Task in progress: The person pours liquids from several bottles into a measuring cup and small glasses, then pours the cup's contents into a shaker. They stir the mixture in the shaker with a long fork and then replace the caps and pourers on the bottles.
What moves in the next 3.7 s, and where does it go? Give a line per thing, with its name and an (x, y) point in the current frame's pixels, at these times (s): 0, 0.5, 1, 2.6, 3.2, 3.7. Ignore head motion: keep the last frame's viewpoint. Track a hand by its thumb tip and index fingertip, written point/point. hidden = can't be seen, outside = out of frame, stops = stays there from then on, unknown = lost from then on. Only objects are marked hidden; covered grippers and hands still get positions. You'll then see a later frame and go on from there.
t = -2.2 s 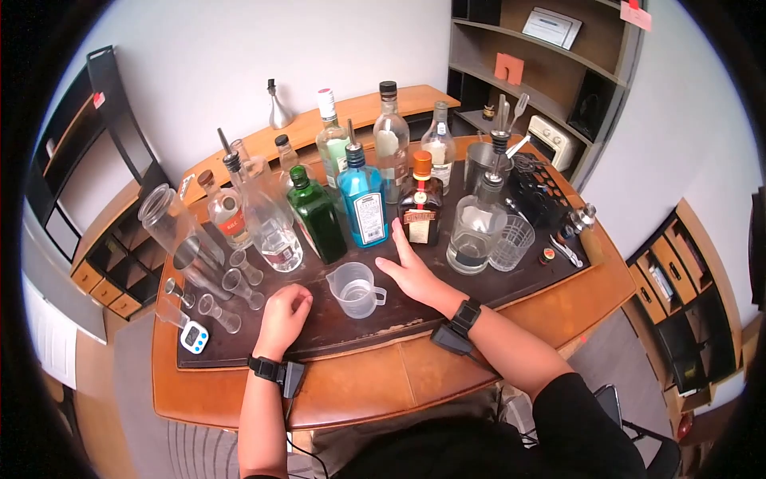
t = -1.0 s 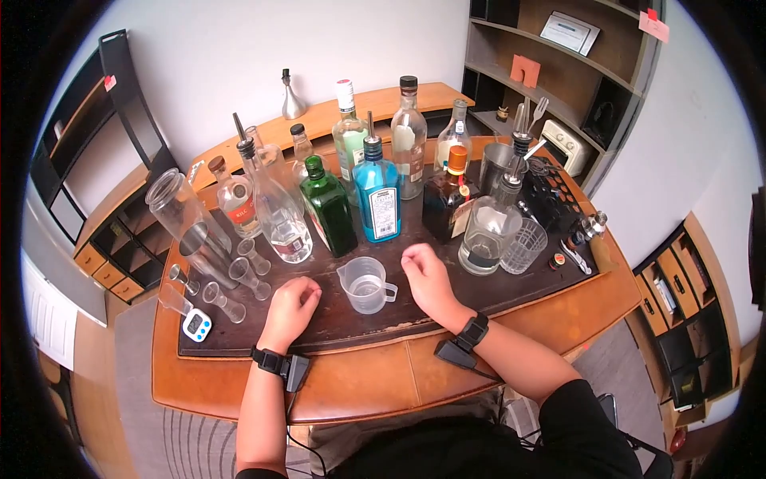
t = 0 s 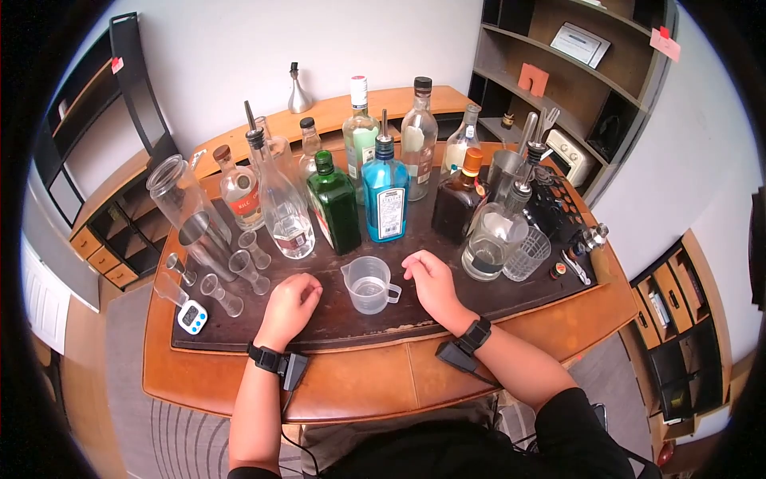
right hand: (410, 262)/(404, 266) (409, 261)/(405, 262) (410, 267)/(409, 258) (377, 150)/(386, 131) (377, 140)/(387, 130) (383, 137)/(395, 134)

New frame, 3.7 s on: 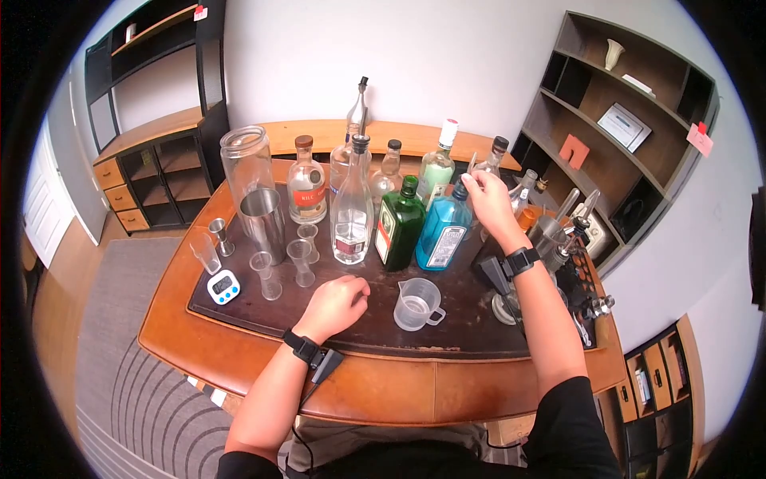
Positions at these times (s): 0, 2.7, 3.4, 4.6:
metal pourer with black stopper: (467, 175) (413, 175) stops
metal pourer with black stopper: (582, 218) (582, 218) (582, 218) (593, 197)
right hand: (463, 181)/(471, 181) (410, 178)/(417, 177) (409, 178)/(419, 177) (579, 202)/(583, 193)

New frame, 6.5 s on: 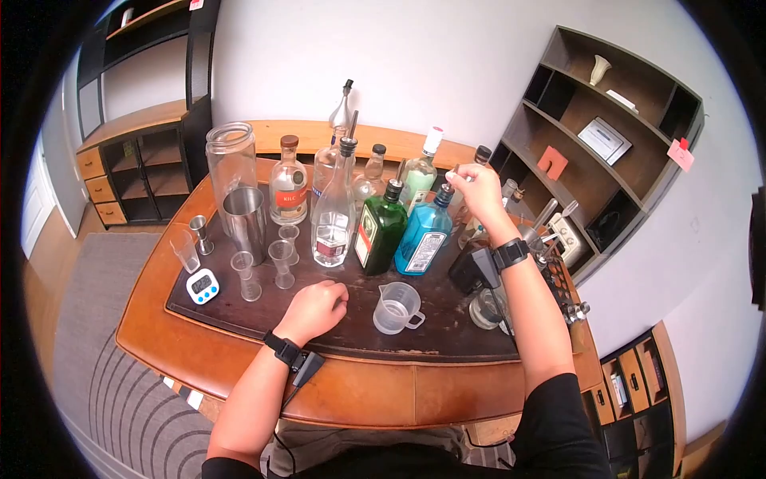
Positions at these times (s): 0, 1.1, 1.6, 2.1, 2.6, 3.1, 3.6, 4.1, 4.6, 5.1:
metal pourer with black stopper: (397, 182) (397, 182) (399, 180) (407, 159) (468, 171) (432, 278) (439, 281) hidden hidden hidden
metal pourer with black stopper: (449, 186) hidden hidden (448, 186) (448, 186) (448, 186) (448, 186) (458, 155) (410, 157) (396, 180)
right hand: (448, 177)/(454, 180) (395, 178)/(404, 181) (398, 170)/(404, 175) (411, 143)/(414, 148) (467, 155)/(471, 163) (431, 272)/(434, 271) (459, 208)/(464, 209) (457, 144)/(459, 156) (411, 148)/(413, 151) (395, 170)/(398, 172)

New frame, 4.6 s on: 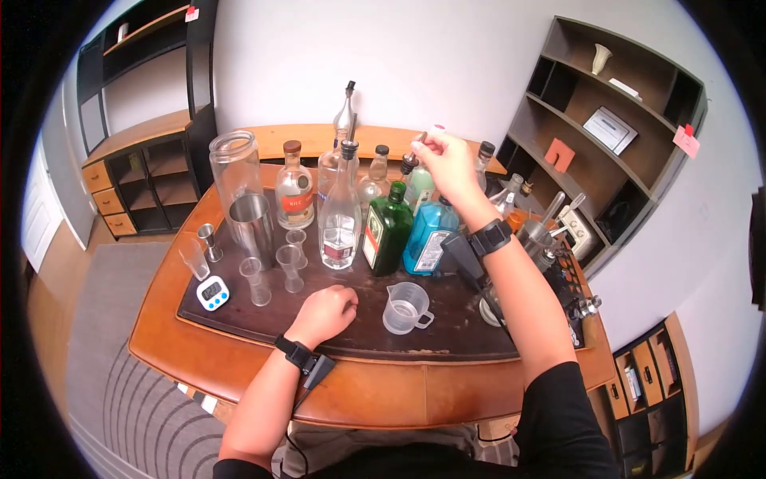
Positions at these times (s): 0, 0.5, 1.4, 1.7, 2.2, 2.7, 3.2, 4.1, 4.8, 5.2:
metal pourer with black stopper: hidden hidden (446, 279) (443, 280) (484, 168) (454, 183) (457, 183) (453, 235) (445, 289) (445, 289)
metal pourer with black stopper: (412, 157) (399, 180) stops
right hand: (412, 147)/(415, 150) (397, 171)/(402, 172) (449, 275)/(450, 276) (455, 279)/(459, 277) (484, 157)/(483, 159) (451, 175)/(456, 176) (453, 172)/(457, 172) (449, 217)/(453, 216) (413, 204)/(418, 199) (397, 164)/(402, 173)

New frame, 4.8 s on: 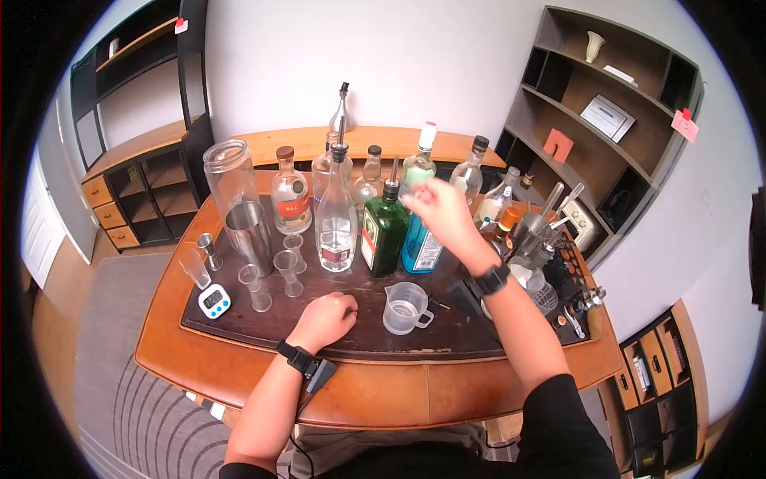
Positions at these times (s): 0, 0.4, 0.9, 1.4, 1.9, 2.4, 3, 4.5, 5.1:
metal pourer with black stopper: (437, 303) (437, 303) (437, 303) (437, 303) (437, 303) (437, 303) (437, 303) (459, 229) (447, 179)
metal pourer with black stopper: (393, 181) (393, 179) (404, 148) (450, 175) (447, 182) (416, 158) (393, 181) stops
right hand: (406, 203)/(412, 198) (389, 164)/(394, 173) (408, 125)/(410, 132) (453, 154)/(454, 161) (446, 165)/(450, 172) (419, 139)/(420, 146) (388, 165)/(396, 176) (453, 212)/(455, 205) (445, 171)/(449, 167)

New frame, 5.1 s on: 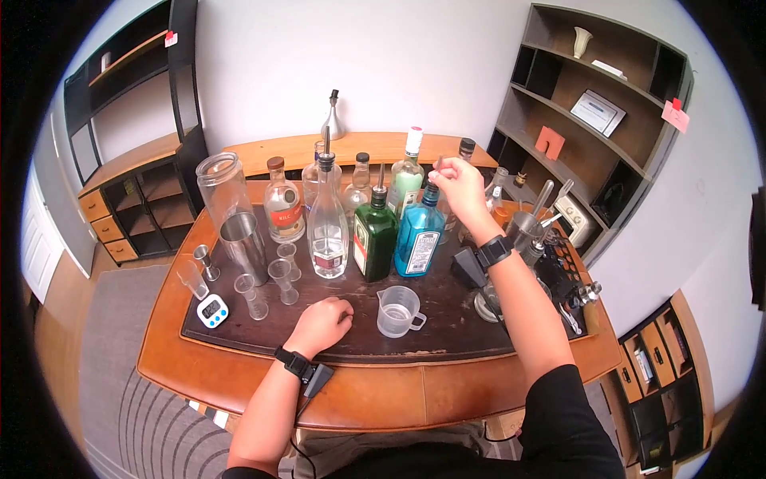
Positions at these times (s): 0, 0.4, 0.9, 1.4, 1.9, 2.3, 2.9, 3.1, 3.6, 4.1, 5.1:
metal pourer with black stopper: (433, 183) (432, 188) (434, 186) (434, 186) (434, 186) (434, 184) (477, 193) (525, 175) (568, 191) (565, 197) (558, 207)
right hand: (432, 175)/(436, 170) (430, 186)/(438, 175) (405, 242)/(451, 211) (413, 241)/(455, 210) (442, 206)/(452, 195) (435, 170)/(438, 173) (482, 181)/(483, 176) (531, 163)/(533, 163) (575, 172)/(575, 174) (571, 179)/(572, 179) (420, 304)/(416, 310)

